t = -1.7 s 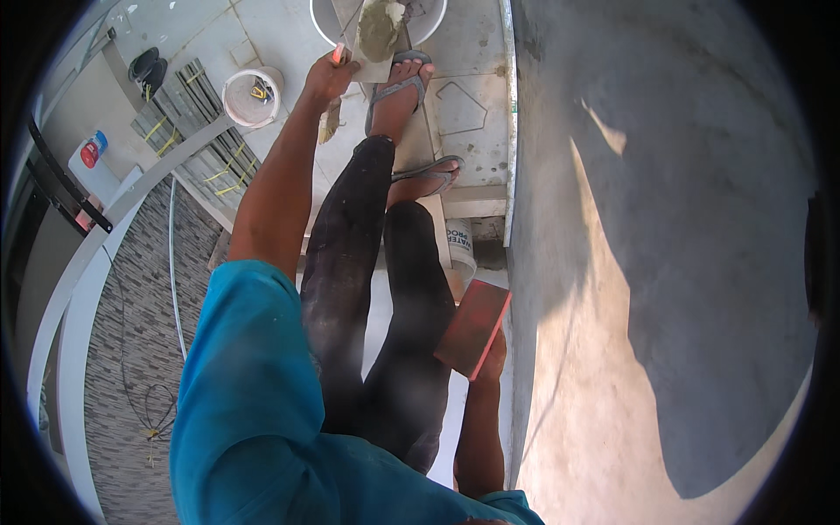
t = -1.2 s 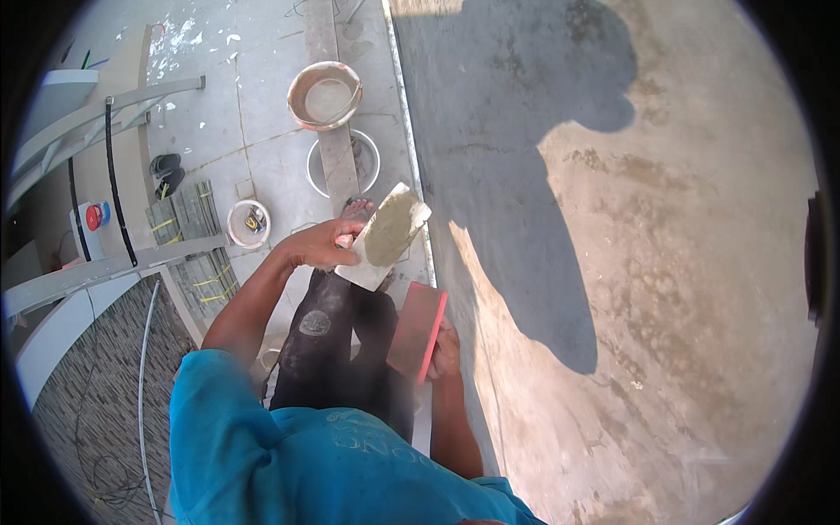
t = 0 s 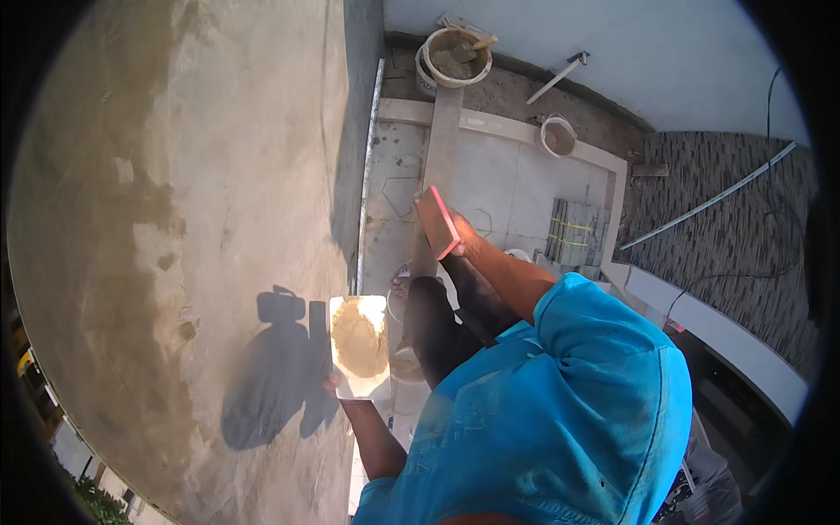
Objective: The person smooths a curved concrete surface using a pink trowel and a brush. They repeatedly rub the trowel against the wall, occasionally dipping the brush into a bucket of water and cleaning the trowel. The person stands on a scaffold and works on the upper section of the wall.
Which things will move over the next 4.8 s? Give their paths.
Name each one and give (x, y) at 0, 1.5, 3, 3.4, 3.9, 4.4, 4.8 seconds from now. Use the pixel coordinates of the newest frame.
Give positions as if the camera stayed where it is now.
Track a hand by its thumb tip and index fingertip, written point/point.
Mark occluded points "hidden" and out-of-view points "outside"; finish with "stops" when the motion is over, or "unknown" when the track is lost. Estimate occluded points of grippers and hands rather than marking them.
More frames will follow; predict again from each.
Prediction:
pink rectangular float trowel: (437, 222) (468, 203) (472, 302) (459, 275) (469, 275) (470, 256) (458, 229)
flat steel finishing trowel: (360, 345) (365, 403) (418, 221) (425, 247) (423, 230) (436, 254) (392, 298)
wooden-handled mason's trowel: (472, 49) (472, 49) (438, 119) (462, 146) (464, 155) (463, 172) (449, 182)
wide paintbrush: hidden hidden (420, 263) (415, 283) (428, 272) (408, 285) (378, 336)
left hand: (333, 362)/(334, 334) (331, 400)/(337, 388) (406, 213)/(410, 209) (412, 234)/(417, 230) (409, 224)/(413, 219) (417, 243)/(420, 234) (379, 291)/(384, 284)
right hand: (436, 209)/(426, 211) (476, 195)/(467, 193) (477, 302)/(482, 281) (460, 271)/(471, 261) (475, 277)/(482, 261) (466, 253)/(476, 244) (450, 221)/(463, 215)

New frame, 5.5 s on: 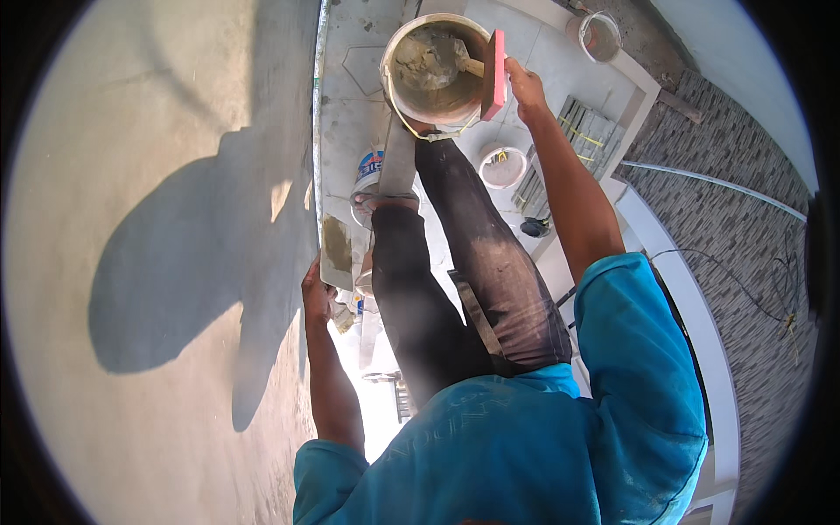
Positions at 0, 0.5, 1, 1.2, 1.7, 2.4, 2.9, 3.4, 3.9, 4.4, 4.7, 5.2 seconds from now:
pink rectangular float trowel: (493, 75) (444, 131) (298, 368) (275, 335) (246, 299) (242, 269) (251, 222) (263, 230) (348, 287) (321, 428) outside (256, 506)
flat steel finishing trowel: (336, 251) (343, 286) (387, 264) (393, 250) (396, 236) (384, 238) (384, 238) (384, 238) (384, 238) hidden hidden hidden
wide paintbrush: (339, 312) (376, 337) hidden hidden hidden (398, 253) (395, 251) (392, 250) (343, 335) (306, 334) (310, 324) (317, 339)
left hand: (322, 262)/(326, 251) (334, 303)/(339, 296) (385, 277)/(390, 272) (406, 273)/(411, 265) (404, 246)/(408, 238) (394, 256)/(396, 251) (393, 231)/(396, 230) (393, 254)/(394, 247) (367, 342)/(357, 333) (313, 370)/(306, 355) (308, 365)/(303, 346) (312, 369)/(308, 354)
right hand: (503, 61)/(497, 70) (439, 119)/(431, 120) (290, 376)/(273, 364) (268, 336)/(259, 341) (234, 308)/(224, 304) (244, 290)/(218, 267) (260, 254)/(215, 215) (267, 250)/(240, 215) (308, 301)/(320, 276) (324, 457)/(264, 408) outside (263, 491)/outside

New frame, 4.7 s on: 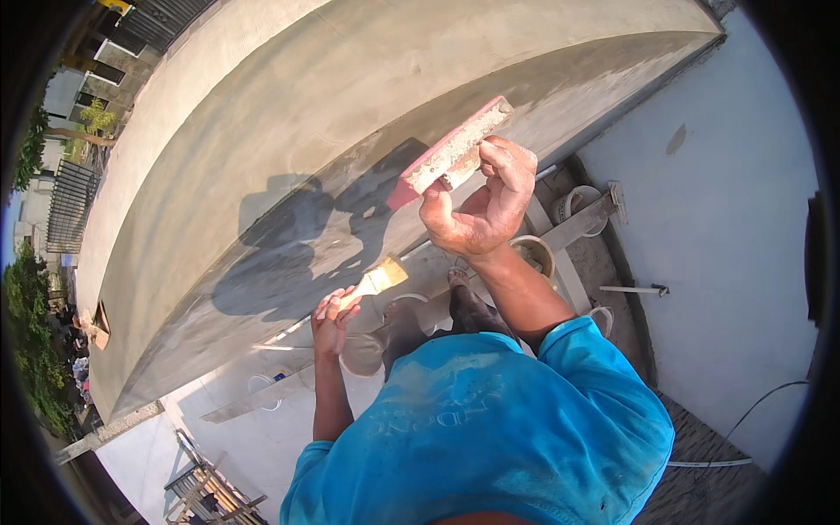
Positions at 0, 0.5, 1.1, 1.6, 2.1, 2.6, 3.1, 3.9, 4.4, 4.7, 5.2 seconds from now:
pink rectangular float trowel: (449, 152) (333, 218) (338, 220) (395, 143) (368, 158) (490, 70) (520, 69) (491, 164) (408, 315) (502, 188) (487, 85)
wide paintbrush: (373, 282) (327, 308) (306, 309) (307, 314) (317, 310) (320, 310) (318, 303) (324, 318) (351, 300) (337, 292) (324, 302)
left hand: (332, 298)/(339, 290) (293, 318)/(300, 311) (270, 321)/(278, 314) (271, 325)/(278, 318) (278, 322)/(284, 315) (282, 323)/(288, 316) (280, 317)/(287, 309) (294, 328)/(300, 322) (296, 318)/(307, 307) (285, 315)/(296, 303) (279, 323)/(289, 311)
right hand: (431, 185)/(478, 143) (354, 228)/(363, 204) (344, 215)/(364, 198) (401, 147)/(420, 123) (373, 171)/(383, 150) (528, 67)/(543, 65) (538, 65)/(557, 68) (503, 148)/(499, 122) (420, 289)/(409, 262) (537, 186)/(546, 167) (526, 73)/(544, 75)

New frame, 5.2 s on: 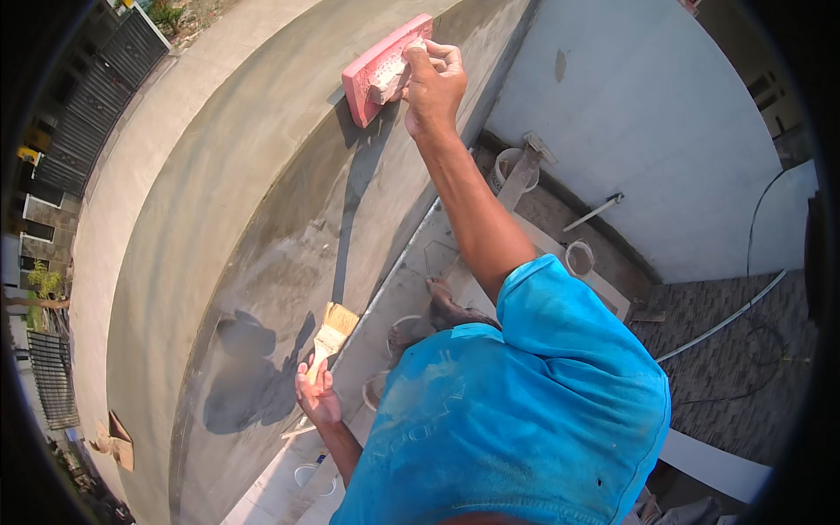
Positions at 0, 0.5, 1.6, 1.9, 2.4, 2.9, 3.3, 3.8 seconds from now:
pink rectangular float trowel: (386, 68) (470, 30) (274, 156) (479, 8) (300, 109) (307, 92) (429, 214) (449, 13)
wide paintbrush: (329, 339) (332, 339) (344, 338) (343, 338) (346, 335) (349, 333) (347, 270) (344, 294)
left hand: (297, 377)/(301, 363) (298, 372)/(302, 359) (313, 371)/(319, 361) (310, 367)/(315, 358) (311, 365)/(315, 354) (315, 363)/(321, 353) (310, 307)/(317, 292) (309, 333)/(314, 318)
right hand: (409, 46)/(421, 45) (466, 8)/outside (278, 118)/(276, 108) outside (307, 81)/(311, 72) (336, 61)/(327, 47) (431, 201)/(418, 166) (470, 3)/(480, 4)

